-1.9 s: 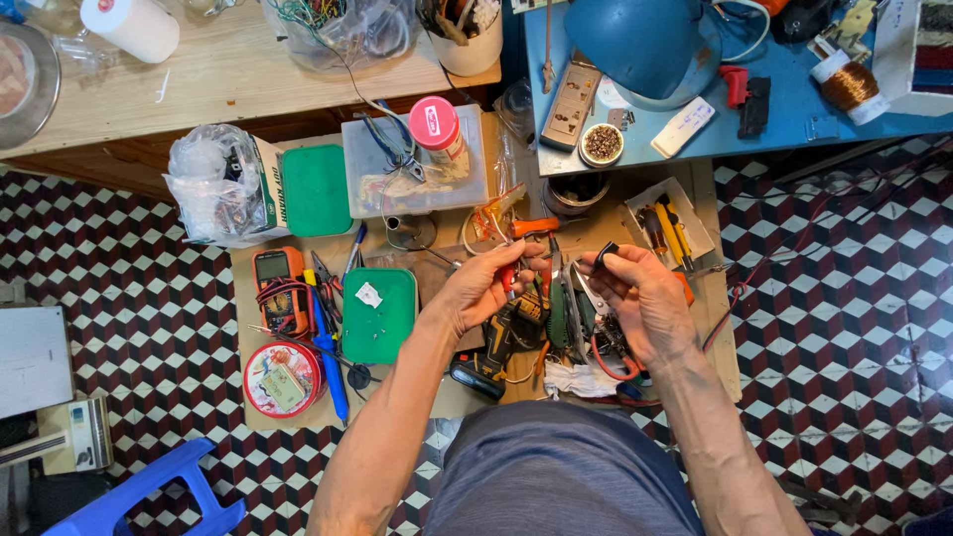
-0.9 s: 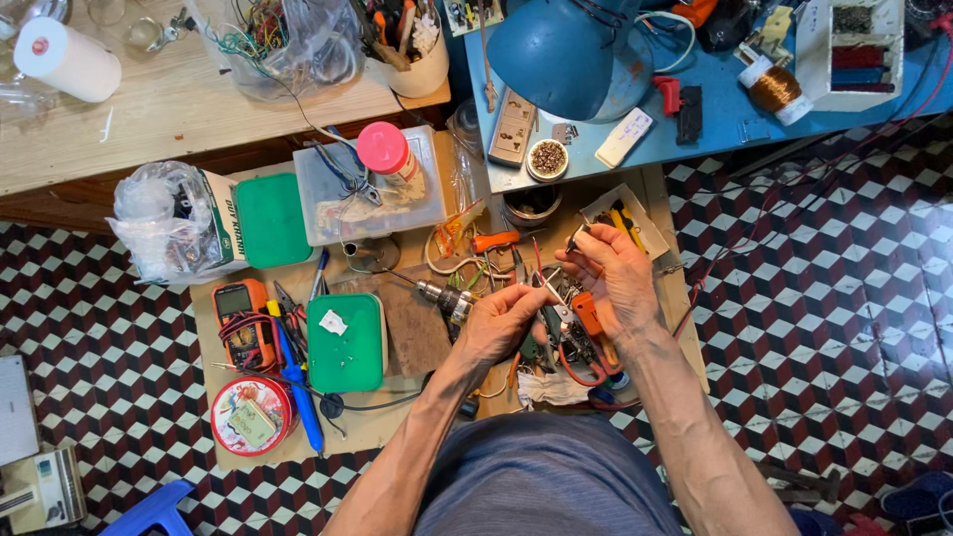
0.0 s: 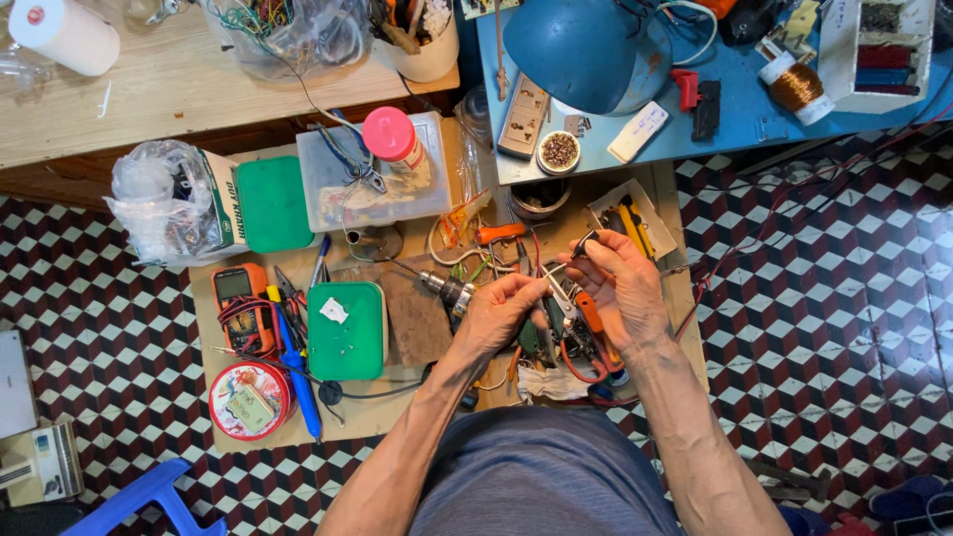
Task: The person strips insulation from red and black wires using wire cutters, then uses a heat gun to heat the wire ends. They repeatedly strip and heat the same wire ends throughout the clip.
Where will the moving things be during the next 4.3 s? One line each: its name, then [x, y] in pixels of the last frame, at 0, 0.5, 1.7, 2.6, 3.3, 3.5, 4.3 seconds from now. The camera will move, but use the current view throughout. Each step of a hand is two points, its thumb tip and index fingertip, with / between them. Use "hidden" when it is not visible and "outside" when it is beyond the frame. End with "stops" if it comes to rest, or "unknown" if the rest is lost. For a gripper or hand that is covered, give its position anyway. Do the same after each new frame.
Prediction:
black cable with red and white wires: [548, 277] [550, 278] [539, 274] [527, 278] [367, 365] [359, 370] [364, 345]
left hand: [539, 283]/[549, 289] [542, 286]/[549, 293] [540, 289]/[535, 281] [521, 300]/[528, 289] [361, 361]/[365, 337] [351, 368]/[362, 352] [355, 342]/[373, 330]
right hand: [596, 246]/[598, 237] [598, 248]/[600, 240] [558, 278]/[557, 267] [530, 287]/[534, 275] [436, 337]/[444, 323] [416, 345]/[425, 327] [507, 379]/[512, 372]

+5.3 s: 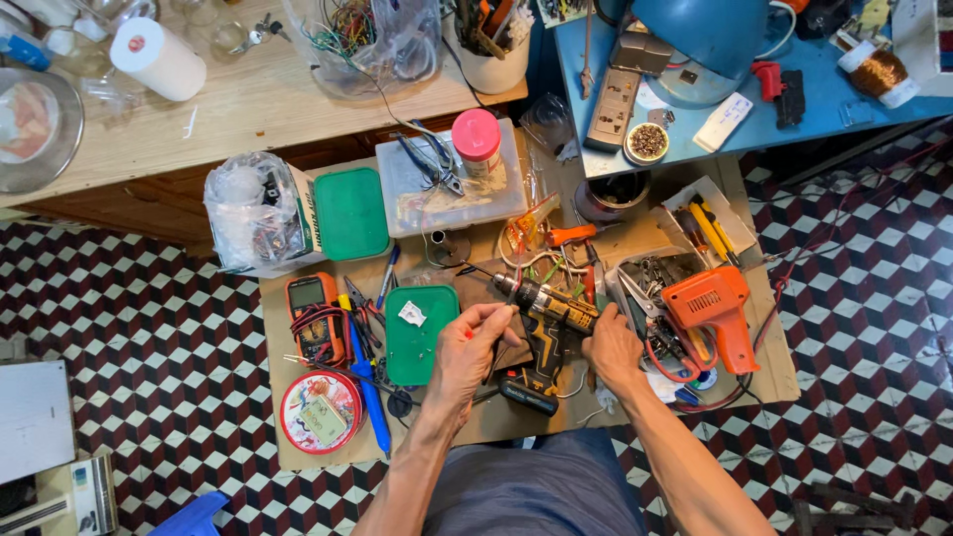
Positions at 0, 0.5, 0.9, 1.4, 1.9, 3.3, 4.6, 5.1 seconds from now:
black cable with red and white wires: [500, 320] [573, 251] [620, 212] [635, 206] [628, 206] [596, 213] [578, 212] [602, 194]
green-handled utility knife: [602, 295] [678, 376] [694, 294] [676, 245] [661, 248] [648, 277] [655, 267] [653, 260]
left hand: [503, 312]/[510, 309] [573, 258]/[580, 255] [615, 228]/[611, 223] [633, 216]/[627, 209] [629, 215]/[626, 202] [601, 226]/[601, 222] [578, 184]/[577, 190] [595, 174]/[594, 178]
right hand: [591, 338]/[611, 318] [687, 373]/[660, 349] [687, 240]/[663, 222] [650, 229]/[640, 186] [642, 237]/[633, 200] [640, 213]/[601, 203] [642, 204]/[607, 205] [652, 192]/[611, 177]

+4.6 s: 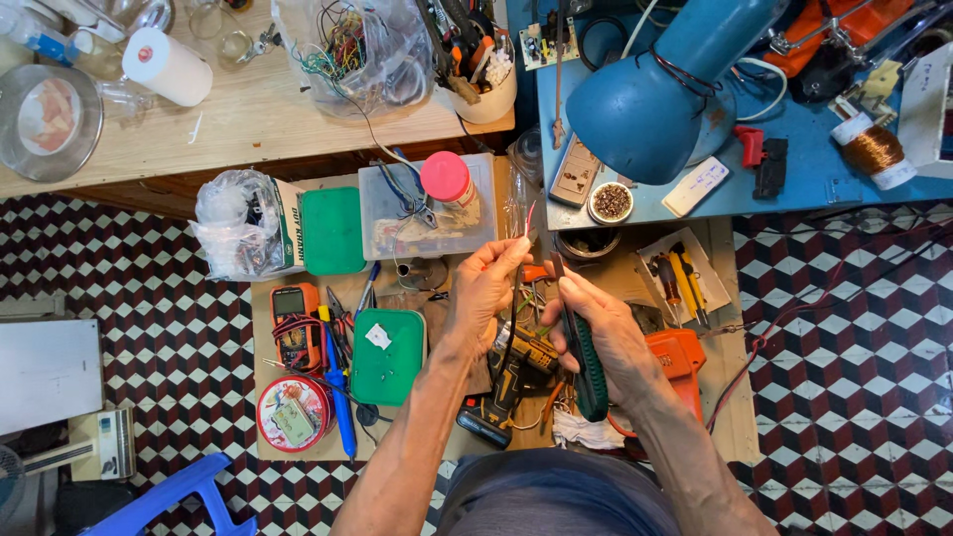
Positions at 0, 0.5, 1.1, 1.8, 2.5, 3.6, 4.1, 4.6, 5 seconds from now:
black cable with red and white wires: [520, 271] [540, 260] [534, 276] [551, 279] [554, 279] [472, 354] stops
green-handled utility knife: [581, 345] [573, 343] [580, 346] [589, 343] [582, 350] [496, 377] [484, 369] stops
left hand: [519, 244]/[524, 246] [532, 241]/[537, 241] [557, 244]/[551, 236] [550, 266]/[557, 270] [549, 292]/[556, 277] [463, 344]/[462, 343] stops
right hand: [570, 283]/[546, 270] [573, 277]/[545, 248] [569, 279]/[549, 252] [585, 275]/[560, 261] [580, 278]/[560, 274] [490, 387]/[496, 374] [481, 377]/[483, 362] [481, 375]/[482, 354] [481, 375]/[480, 354]

